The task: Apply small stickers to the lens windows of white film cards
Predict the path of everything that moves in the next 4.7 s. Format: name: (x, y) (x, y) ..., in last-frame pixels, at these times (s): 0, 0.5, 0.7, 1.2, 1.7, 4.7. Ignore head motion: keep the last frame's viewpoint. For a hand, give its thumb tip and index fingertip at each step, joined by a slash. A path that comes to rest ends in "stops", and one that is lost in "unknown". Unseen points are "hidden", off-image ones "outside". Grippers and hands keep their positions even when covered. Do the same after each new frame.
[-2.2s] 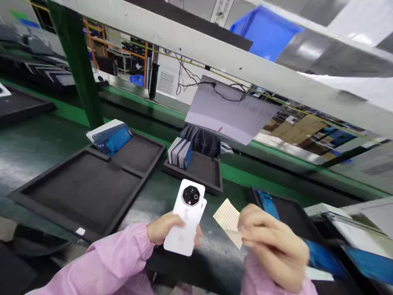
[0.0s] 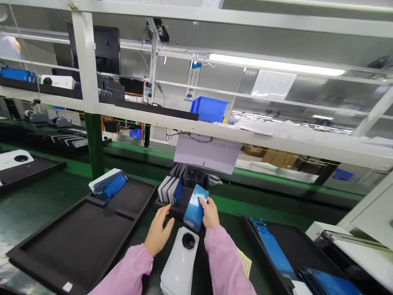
white phone back panel with blue film: (196, 208) (180, 192) (182, 189) stops
small stack of white phone back panels: (180, 262) (180, 262) (180, 262) (176, 282) (163, 269) (173, 181)
left hand: (172, 219)/(173, 205) (170, 226)/(174, 220) (173, 232)/(176, 221) outside/(178, 251) (165, 275)/(173, 250) (167, 188)/(164, 173)
right hand: (196, 194)/(195, 193) (177, 189)/(179, 187) (183, 197)/(185, 195) (182, 249)/(183, 241) (182, 252)/(186, 237) (200, 235)/(201, 225)

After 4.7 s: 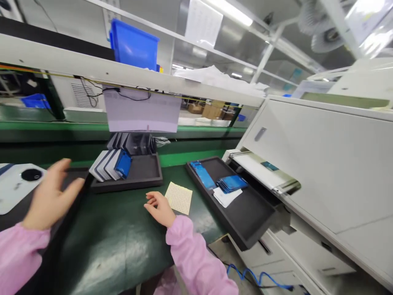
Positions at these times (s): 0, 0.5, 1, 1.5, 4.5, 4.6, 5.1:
thick stack of white phone back panels with blue film: (232, 183) (232, 183) (230, 181) (243, 174) (63, 273) (53, 277) (71, 243)
few white phone back panels: (226, 197) (226, 197) (226, 197) (226, 197) (148, 221) (127, 223) hidden
left hand: (85, 178)/(74, 161) (163, 204)/(168, 194) (160, 204)/(164, 194) (165, 207)/(163, 189) (124, 226)/(133, 218) (121, 226)/(131, 216) (128, 226)/(111, 203)
right hand: (145, 206)/(145, 197) (223, 184)/(221, 176) (219, 185)/(217, 180) (246, 177)/(256, 158) (146, 212)/(150, 197) (125, 219)/(132, 199) (125, 213)/(128, 202)

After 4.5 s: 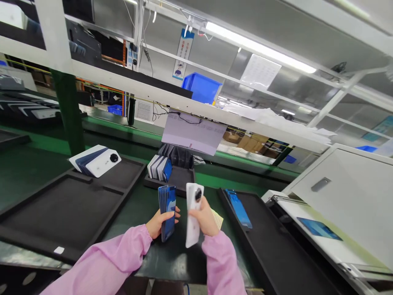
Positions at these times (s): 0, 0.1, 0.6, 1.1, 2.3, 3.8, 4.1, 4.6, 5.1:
thick stack of white phone back panels with blue film: (167, 211) (164, 210) (171, 200) (172, 202) (176, 206) (184, 207) (185, 206) (180, 209) (181, 211)
few white phone back panels: (194, 215) (179, 209) hidden hidden hidden hidden hidden hidden hidden
left hand: (174, 211)/(178, 209) (172, 209)/(176, 206) (175, 213)/(165, 190) (179, 218)/(169, 190) (175, 221)/(176, 200) (180, 218)/(184, 216) (180, 217)/(185, 217) (174, 218)/(176, 217) (176, 219)/(181, 221)
right hand: (191, 208)/(195, 197) (175, 206)/(182, 193) (176, 201)/(177, 194) (172, 216)/(173, 206) (170, 216)/(180, 185) unknown

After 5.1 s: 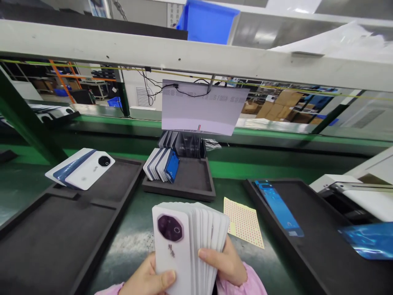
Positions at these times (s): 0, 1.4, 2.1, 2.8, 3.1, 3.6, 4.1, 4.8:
thick stack of white phone back panels with blue film: (187, 248) (188, 248) (187, 246) (180, 249) (165, 253) (170, 240) (168, 246) (174, 250)
left hand: (178, 273)/(189, 260) (176, 272)/(178, 266) (177, 269)/(184, 259) (171, 274)/(177, 270) (162, 277)/(170, 269) (162, 266)/(175, 255) (165, 272)/(177, 262) (168, 278)/(182, 263)
right hand: (200, 252)/(194, 217) (205, 253)/(191, 216) (199, 242)/(190, 222) (208, 225)/(219, 198) (198, 229)/(195, 223) (203, 218)/(199, 212) (182, 222)/(177, 224) (184, 215)/(182, 214)

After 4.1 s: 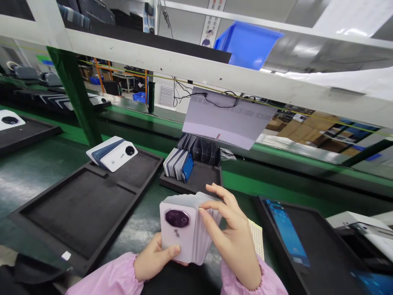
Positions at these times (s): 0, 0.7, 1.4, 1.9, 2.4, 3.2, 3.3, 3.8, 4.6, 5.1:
thick stack of white phone back panels with blue film: (187, 228) (191, 232) (193, 232) (193, 235) (199, 243) stops
left hand: (181, 247)/(189, 244) (182, 252)/(192, 246) (184, 252)/(190, 248) (184, 254)/(191, 253) (184, 261)/(193, 261) (186, 262)/(194, 264) (186, 262)/(195, 264) (185, 263)/(196, 262) (184, 263)/(194, 264) (184, 261)/(193, 267)
right hand: (205, 211)/(200, 211) (205, 207)/(203, 206) (209, 206)/(205, 212) (211, 209)/(201, 208) (214, 210)/(208, 217) (214, 212)/(207, 215) (215, 212)/(207, 215) (215, 212)/(208, 217) (214, 210)/(206, 214) (222, 212)/(214, 197)

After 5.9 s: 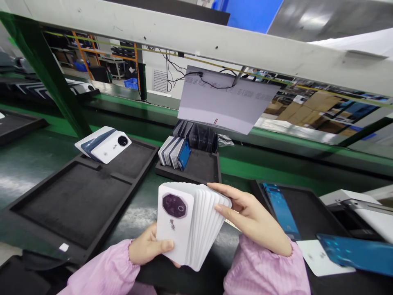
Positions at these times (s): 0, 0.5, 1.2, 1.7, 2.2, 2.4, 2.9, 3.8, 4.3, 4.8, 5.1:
thick stack of white phone back panels with blue film: (190, 225) (190, 223) (188, 221) (188, 221) (178, 220) (174, 217) (187, 225) (179, 230) (189, 202) (188, 211) (188, 208)
left hand: (176, 245)/(186, 250) (175, 244)/(185, 241) (176, 240)/(186, 237) (176, 239)/(187, 240) (166, 241)/(181, 238) (166, 239)/(179, 235) (174, 250)/(184, 247) (170, 249)/(181, 243) (177, 223)/(174, 185) (178, 231)/(189, 213) (178, 230)/(189, 213)
right hand: (215, 204)/(206, 185) (216, 205)/(206, 185) (204, 194)/(200, 185) (203, 194)/(200, 186) (187, 221)/(205, 175) (182, 232)/(184, 210) (188, 238)/(200, 215) (198, 204)/(208, 189) (182, 199)/(188, 182) (190, 208)/(189, 193) (193, 209)/(192, 190)

